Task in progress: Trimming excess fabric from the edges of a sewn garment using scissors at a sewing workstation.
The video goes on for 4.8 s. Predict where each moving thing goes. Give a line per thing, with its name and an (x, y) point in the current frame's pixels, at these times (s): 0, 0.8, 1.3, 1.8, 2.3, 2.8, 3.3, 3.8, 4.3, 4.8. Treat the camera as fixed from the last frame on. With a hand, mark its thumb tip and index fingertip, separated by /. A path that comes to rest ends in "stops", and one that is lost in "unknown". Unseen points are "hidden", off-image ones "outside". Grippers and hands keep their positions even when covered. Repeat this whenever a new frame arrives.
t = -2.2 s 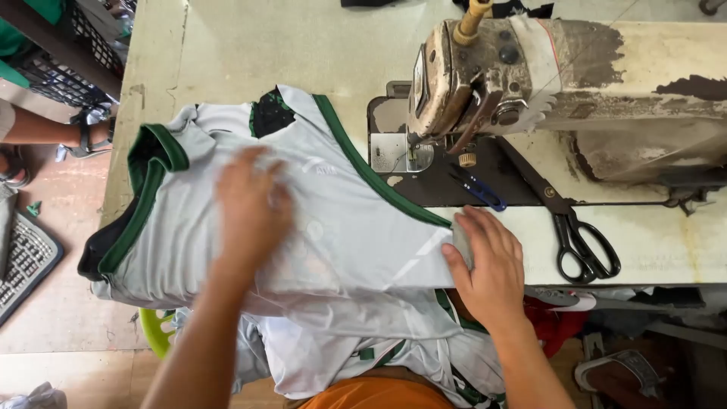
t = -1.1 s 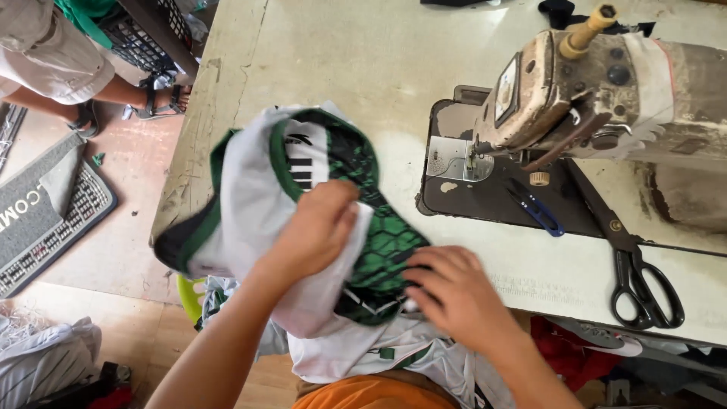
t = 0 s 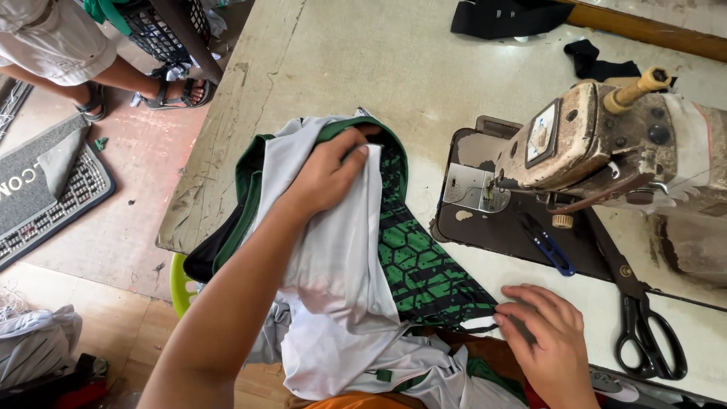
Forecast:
white jersey with green trim: (329, 250) (349, 230) (339, 220) (348, 210) (345, 199) (344, 198) (336, 212) (339, 223) (335, 228) (338, 242)
left hand: (365, 147)/(367, 154) (388, 160)/(390, 150) (333, 62)/(327, 50) (407, 121)/(413, 83) (407, 106)/(419, 75) (407, 85)/(413, 49) (369, 86)/(363, 82) (402, 226)/(396, 223) (363, 155)/(367, 136) (355, 192)/(368, 185)
right hand: (501, 319)/(497, 314) (494, 250)/(502, 238) (464, 297)/(460, 293) (511, 243)/(509, 234) (495, 233)/(497, 212) (495, 218)/(502, 211) (483, 395)/outside (409, 331)/(410, 309) (460, 395)/(442, 381) (461, 347)/(454, 315)

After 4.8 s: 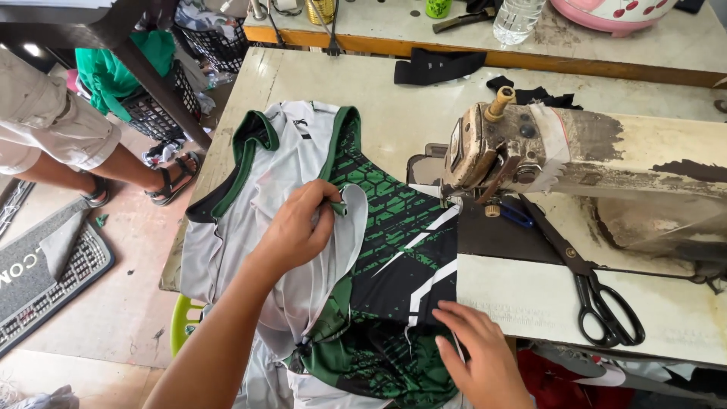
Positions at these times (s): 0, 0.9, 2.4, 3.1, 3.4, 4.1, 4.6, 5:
white jersey with green trim: (318, 256) (329, 255) (324, 251) (324, 232) (324, 229) (315, 229) (321, 233) (318, 237)
left hand: (325, 210)/(335, 203) (345, 197)/(345, 188) (432, 211)/(427, 210) (430, 203)/(424, 205) (434, 195)/(426, 197) (434, 189)/(425, 192) (435, 281)/(446, 252) (444, 239)/(447, 223)
right hand: (438, 336)/(431, 311) (376, 398)/(368, 407) (453, 389)/(442, 381) (445, 247)/(440, 224) (448, 259)/(445, 228) (447, 261)/(447, 230) (558, 256)/(560, 242) (654, 274)/(688, 248)

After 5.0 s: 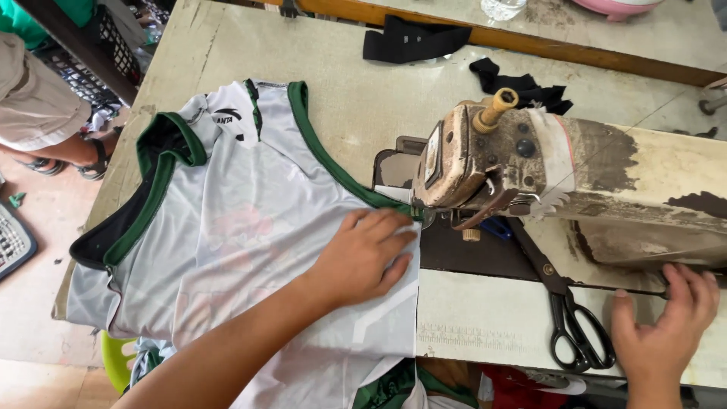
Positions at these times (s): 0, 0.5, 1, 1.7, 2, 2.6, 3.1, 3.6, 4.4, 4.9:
white jersey with green trim: (256, 256) (258, 244) (253, 252) (253, 245) (252, 249) (264, 251) (266, 246) (262, 247) (263, 230) (269, 228)
left hand: (409, 258)/(413, 237) (406, 242)/(410, 225) (403, 247)/(411, 236) (401, 253)/(412, 241) (402, 248)/(414, 236) (405, 343)/(401, 340) (405, 345)/(404, 337) (399, 344)/(412, 322) (394, 267)/(409, 252) (393, 335)/(391, 329)
right hand: (629, 295)/(668, 271) (626, 295)/(669, 269) (628, 298)/(667, 271) (642, 306)/(651, 277) (641, 305)/(668, 275) (444, 353)/(433, 344) (423, 370)/(407, 364) (425, 372)/(406, 365) (422, 298)/(405, 290) (419, 348)/(393, 337)

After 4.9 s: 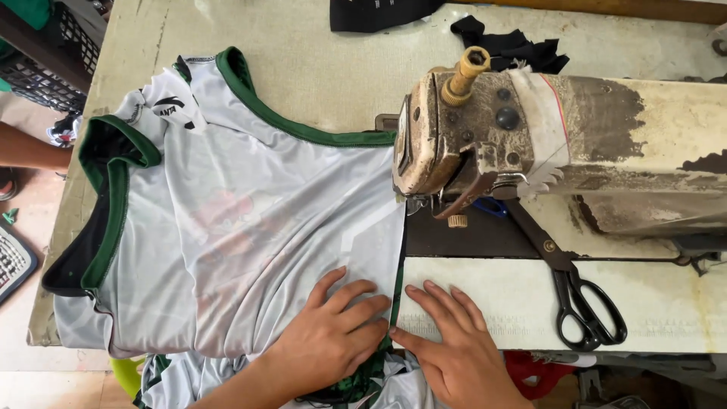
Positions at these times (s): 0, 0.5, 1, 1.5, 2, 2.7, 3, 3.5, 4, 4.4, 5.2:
white jersey with green trim: (239, 233) (245, 236) (245, 234) (241, 234) (239, 231) (252, 236) (252, 234) (253, 251) (248, 247) (241, 258) (246, 246)
left hand: (383, 335)/(381, 328) (385, 337)/(397, 314) (394, 328)/(400, 322) (387, 327)/(397, 311) (385, 282)/(394, 262) (184, 169)/(181, 151) (126, 162)/(149, 164) (104, 194)/(109, 175) (123, 120)/(139, 111) (6, 89)/(28, 73) (66, 145)/(75, 163)
right hand: (414, 343)/(385, 335) (417, 346)/(386, 331) (416, 343)/(390, 338) (414, 349)/(390, 339) (415, 302)/(390, 287) (417, 265)/(396, 259) (418, 260)/(398, 258) (419, 263)/(397, 256) (419, 271)/(398, 261) stops

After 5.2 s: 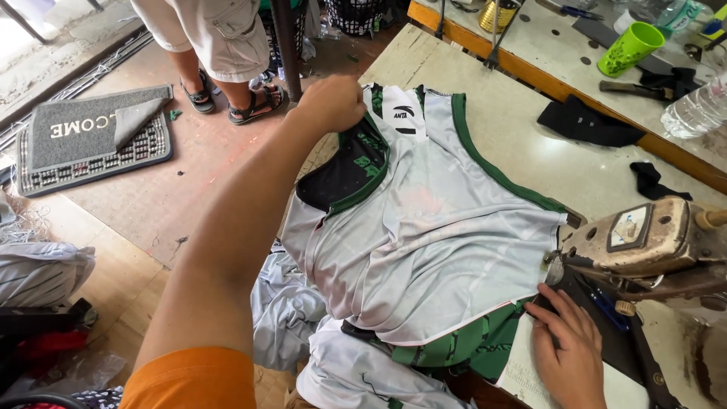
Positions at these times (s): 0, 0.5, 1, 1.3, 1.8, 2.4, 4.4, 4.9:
left hand: (354, 106)/(347, 118) (325, 84)/(345, 60) (361, 121)/(358, 102) (326, 110)/(342, 101) (359, 225)/(369, 191) (362, 216)/(369, 183) unknown
right hand: (542, 327)/(523, 309) (541, 326)/(526, 306) (538, 340)/(526, 322) (538, 340)/(528, 321) outside/(499, 387) (462, 400)/(455, 383) unknown

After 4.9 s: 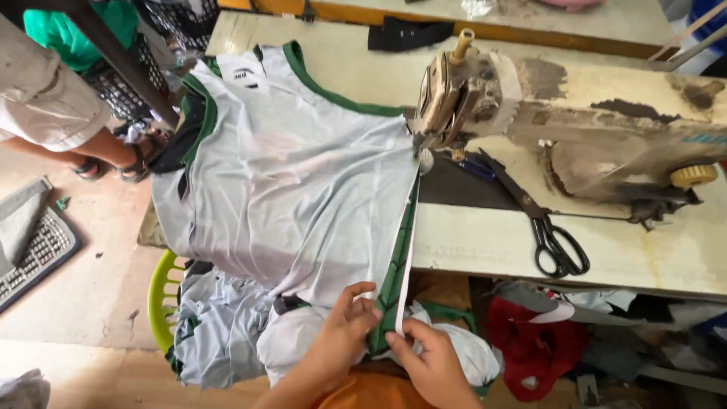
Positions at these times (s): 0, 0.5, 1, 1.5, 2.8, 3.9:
white jersey with green trim: (295, 182) (302, 188) (302, 187) (301, 186) (301, 162) (304, 127)
left hand: (377, 313)/(379, 293) (382, 341)/(391, 333) (392, 353)/(394, 347) (395, 356)/(396, 346) (400, 213)/(404, 191) (404, 116)/(408, 95)
right hand: (390, 335)/(392, 345) (390, 347)/(395, 360) (403, 356)/(395, 370) (404, 372)/(392, 373) (409, 314)/(405, 317) (417, 215)/(413, 204)

